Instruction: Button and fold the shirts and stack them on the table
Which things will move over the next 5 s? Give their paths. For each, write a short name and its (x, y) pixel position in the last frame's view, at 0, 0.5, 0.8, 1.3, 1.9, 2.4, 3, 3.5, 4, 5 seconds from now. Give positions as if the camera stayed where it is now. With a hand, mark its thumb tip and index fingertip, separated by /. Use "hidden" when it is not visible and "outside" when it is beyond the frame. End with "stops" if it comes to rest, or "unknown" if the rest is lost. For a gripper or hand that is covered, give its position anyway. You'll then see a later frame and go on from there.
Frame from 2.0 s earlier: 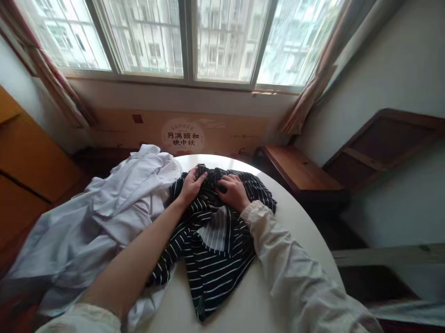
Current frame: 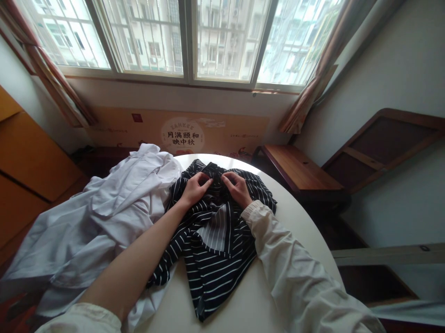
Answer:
right hand: (222, 177)/(221, 178) (220, 181)/(216, 180) stops

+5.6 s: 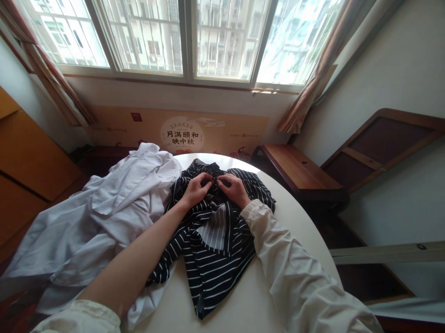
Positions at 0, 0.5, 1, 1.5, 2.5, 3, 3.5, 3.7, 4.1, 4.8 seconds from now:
left hand: (212, 182)/(213, 180) (215, 182)/(214, 179) (210, 175)/(209, 173) (218, 188)/(214, 184) (216, 190)/(215, 188) (215, 189)/(215, 186) (217, 189)/(213, 190) (217, 190)/(216, 193) (217, 194)/(215, 195) (214, 187)/(213, 189)
right hand: (217, 181)/(215, 181) (218, 179)/(217, 180) (215, 184)/(218, 182) (218, 180)/(222, 181) (221, 178)/(222, 175) (221, 177)/(221, 178) (221, 177)/(222, 179) (221, 177)/(222, 178) (225, 174)/(225, 175) (218, 186)/(223, 187)

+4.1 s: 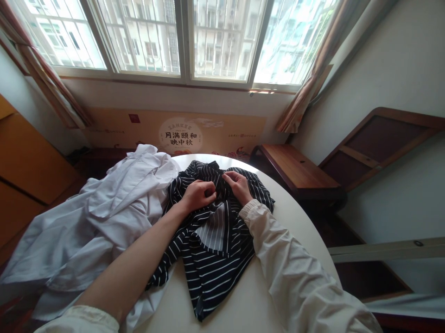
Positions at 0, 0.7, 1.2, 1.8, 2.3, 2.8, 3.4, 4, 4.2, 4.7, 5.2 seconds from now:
left hand: (216, 194)/(214, 195) (213, 188)/(212, 189) (217, 186)/(214, 187) (216, 187)/(216, 188) (214, 184)/(214, 185) (214, 187)/(215, 188) (216, 185)/(215, 190) (214, 184)/(213, 184) stops
right hand: (223, 174)/(224, 176) (216, 186)/(222, 187) (217, 181)/(219, 182) (214, 183)/(215, 185) (215, 184)/(215, 182) (216, 183)/(216, 183) (215, 184)/(216, 183) (215, 184)/(215, 183) (215, 183)/(215, 182) (215, 184)/(213, 183) (215, 185)/(212, 185)

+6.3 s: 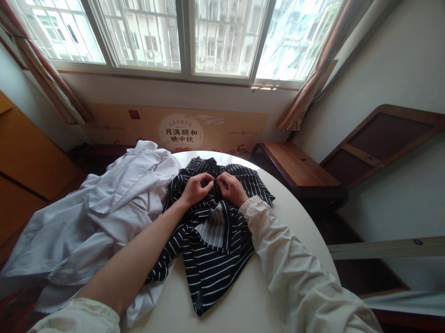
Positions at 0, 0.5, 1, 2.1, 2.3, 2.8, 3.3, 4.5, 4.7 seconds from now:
left hand: (214, 182)/(214, 181) (213, 177)/(212, 179) (208, 170)/(207, 173) (211, 178)/(211, 181) (209, 177)/(210, 179) (214, 187)/(210, 188) (213, 180)/(213, 179) stops
right hand: (218, 181)/(217, 184) (217, 180)/(216, 182) (215, 183)/(214, 183) (219, 176)/(219, 177) (217, 180)/(217, 176) (219, 181)/(223, 176) (218, 177)/(223, 170) (217, 186)/(213, 180) (220, 185)/(214, 181)

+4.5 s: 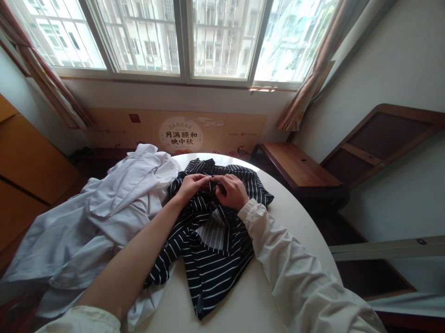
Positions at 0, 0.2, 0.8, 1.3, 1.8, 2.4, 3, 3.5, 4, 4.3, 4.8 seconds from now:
black shirt with white stripes: (212, 226) (212, 226) (212, 226) (213, 226) (212, 225) (212, 225) (212, 226) (211, 224) (209, 215) stops
left hand: (212, 178)/(211, 180) (213, 180)/(211, 180) (213, 182)/(210, 180) (214, 182)/(210, 179) (213, 183)/(208, 180) (214, 183)/(213, 182) (205, 174)/(205, 174) (205, 173)/(202, 174) (208, 175)/(206, 175) (208, 187)/(204, 184) (210, 177)/(205, 187)
right hand: (217, 188)/(213, 182) (220, 187)/(214, 183) (214, 185)/(214, 182) (215, 184)/(213, 184) (216, 183)/(214, 183) (216, 185)/(217, 184) (222, 180)/(220, 177) (224, 205)/(229, 195) (223, 187)/(221, 177) (223, 179)/(222, 176) (220, 178)/(219, 183)

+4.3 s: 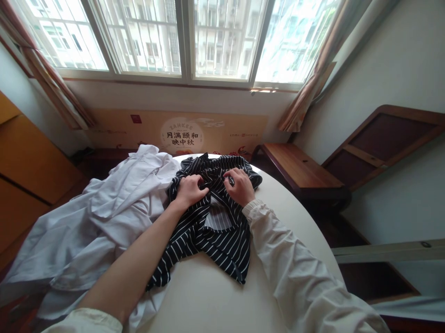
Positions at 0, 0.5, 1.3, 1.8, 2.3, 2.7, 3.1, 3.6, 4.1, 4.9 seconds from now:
left hand: (209, 188)/(205, 185) (211, 178)/(206, 187) (213, 180)/(212, 182) (214, 182)/(213, 182) (214, 183)/(214, 183) (212, 181)/(213, 181) (213, 180)/(213, 181) (215, 185)/(214, 183) (213, 179)/(211, 179) (214, 184)/(209, 183)
right hand: (225, 179)/(223, 177) (221, 179)/(220, 184) (220, 181)/(219, 182) (215, 184)/(214, 180) (216, 185)/(213, 180) (217, 185)/(213, 178) (221, 183)/(215, 177) (217, 182)/(213, 179) (220, 181)/(217, 180) (221, 179)/(218, 179)

